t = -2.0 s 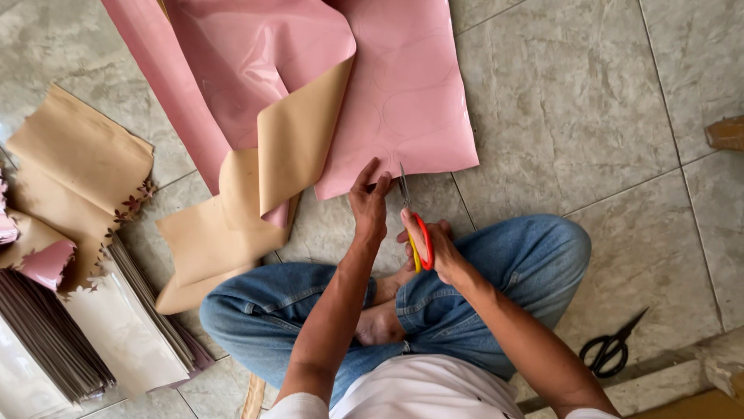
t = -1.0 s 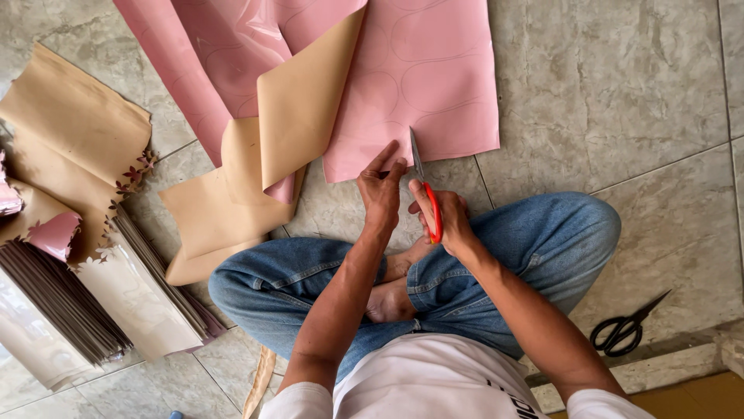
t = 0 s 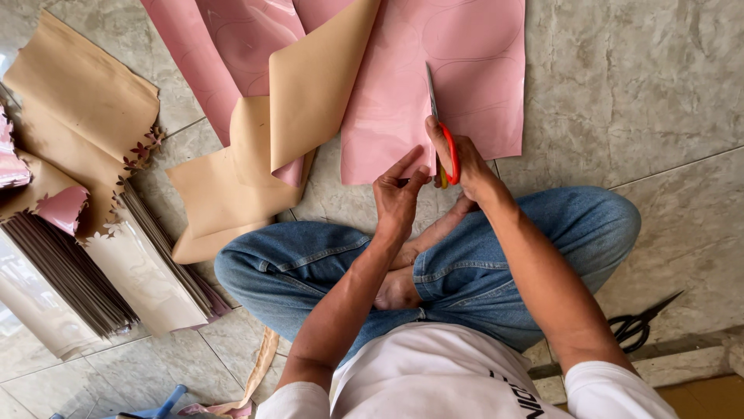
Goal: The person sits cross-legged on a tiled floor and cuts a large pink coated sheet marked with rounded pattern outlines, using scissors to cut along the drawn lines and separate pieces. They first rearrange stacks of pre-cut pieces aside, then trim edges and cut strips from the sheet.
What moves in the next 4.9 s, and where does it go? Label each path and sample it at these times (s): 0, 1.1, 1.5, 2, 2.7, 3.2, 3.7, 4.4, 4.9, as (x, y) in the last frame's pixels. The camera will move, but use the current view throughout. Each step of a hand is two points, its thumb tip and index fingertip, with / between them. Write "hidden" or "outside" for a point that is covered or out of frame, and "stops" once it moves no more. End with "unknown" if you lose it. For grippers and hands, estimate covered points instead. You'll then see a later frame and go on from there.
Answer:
red and yellow handled scissors: (439, 128) (450, 109) (448, 96) (454, 83) (454, 55) (463, 65) (546, 129) (532, 144) (518, 109)
large pink coated sheet with tan backing: (384, 70) (385, 81) (384, 74) (379, 66) (382, 52) (378, 37) outside outside (415, 0)
left hand: (427, 169)/(420, 148) (440, 209)/(436, 188) (440, 219)/(434, 198) (440, 229)/(437, 208) (440, 247)/(438, 227) (432, 249)/(432, 227) (330, 186)/(305, 138) (474, 124)/(482, 100) (472, 139)/(480, 106)
right hand: (433, 124)/(434, 164) (438, 108)/(451, 150) (437, 94)/(453, 139) (442, 76)/(459, 118) (444, 51)/(464, 97) (449, 72)/(473, 98) (541, 139)/(552, 122) (540, 119)/(515, 168) (511, 100)/(505, 143)

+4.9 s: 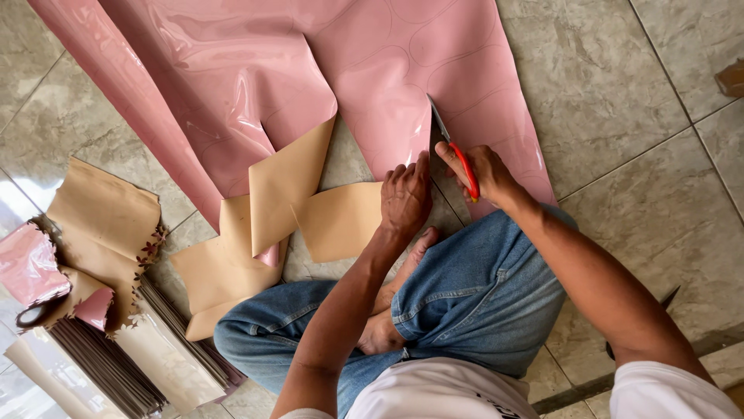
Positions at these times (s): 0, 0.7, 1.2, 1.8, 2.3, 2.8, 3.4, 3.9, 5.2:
red and yellow handled scissors: (453, 148) (441, 118) (424, 90) (414, 68) (406, 44) (437, 94) (383, 194) (390, 185) (384, 184)
large pink coated sheet with tan backing: (343, 84) (335, 81) (332, 71) (324, 60) (320, 46) (321, 75) (295, 81) (281, 78) (311, 52)
left hand: (425, 180)/(423, 152) (417, 188)/(417, 155) (414, 195)/(415, 161) (407, 198)/(406, 164) (401, 204)/(399, 170) (329, 226)/(297, 203) (294, 217)/(246, 195) (337, 214)/(341, 204) (297, 224)/(274, 210)
right hand: (441, 143)/(455, 178) (428, 114)/(447, 149) (413, 87)/(435, 125) (403, 62)/(425, 104) (393, 43)/(414, 86) (436, 119)/(463, 126) (403, 199)/(406, 175) (392, 171)/(410, 168) (402, 185)/(408, 161)

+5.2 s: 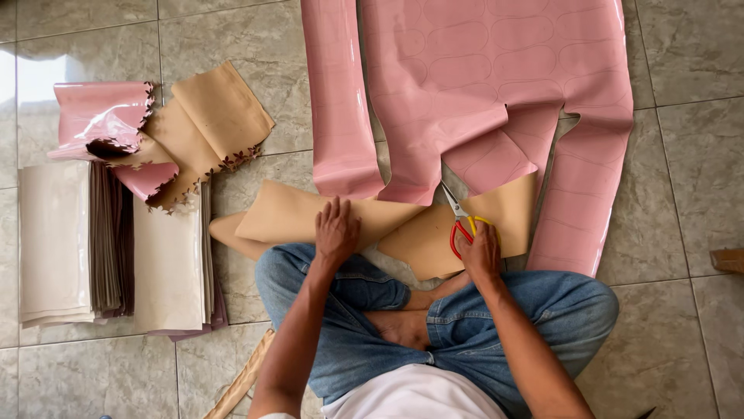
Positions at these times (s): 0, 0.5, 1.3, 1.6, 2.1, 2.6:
left hand: (359, 218)/(346, 198) (382, 248)/(390, 240) (402, 281)/(415, 263) (407, 295)/(403, 262) stops
right hand: (460, 233)/(474, 217) (446, 251)/(452, 242) (479, 267)/(444, 258) (439, 279)/(440, 256) (436, 284)/(441, 263) (436, 284)/(444, 263)

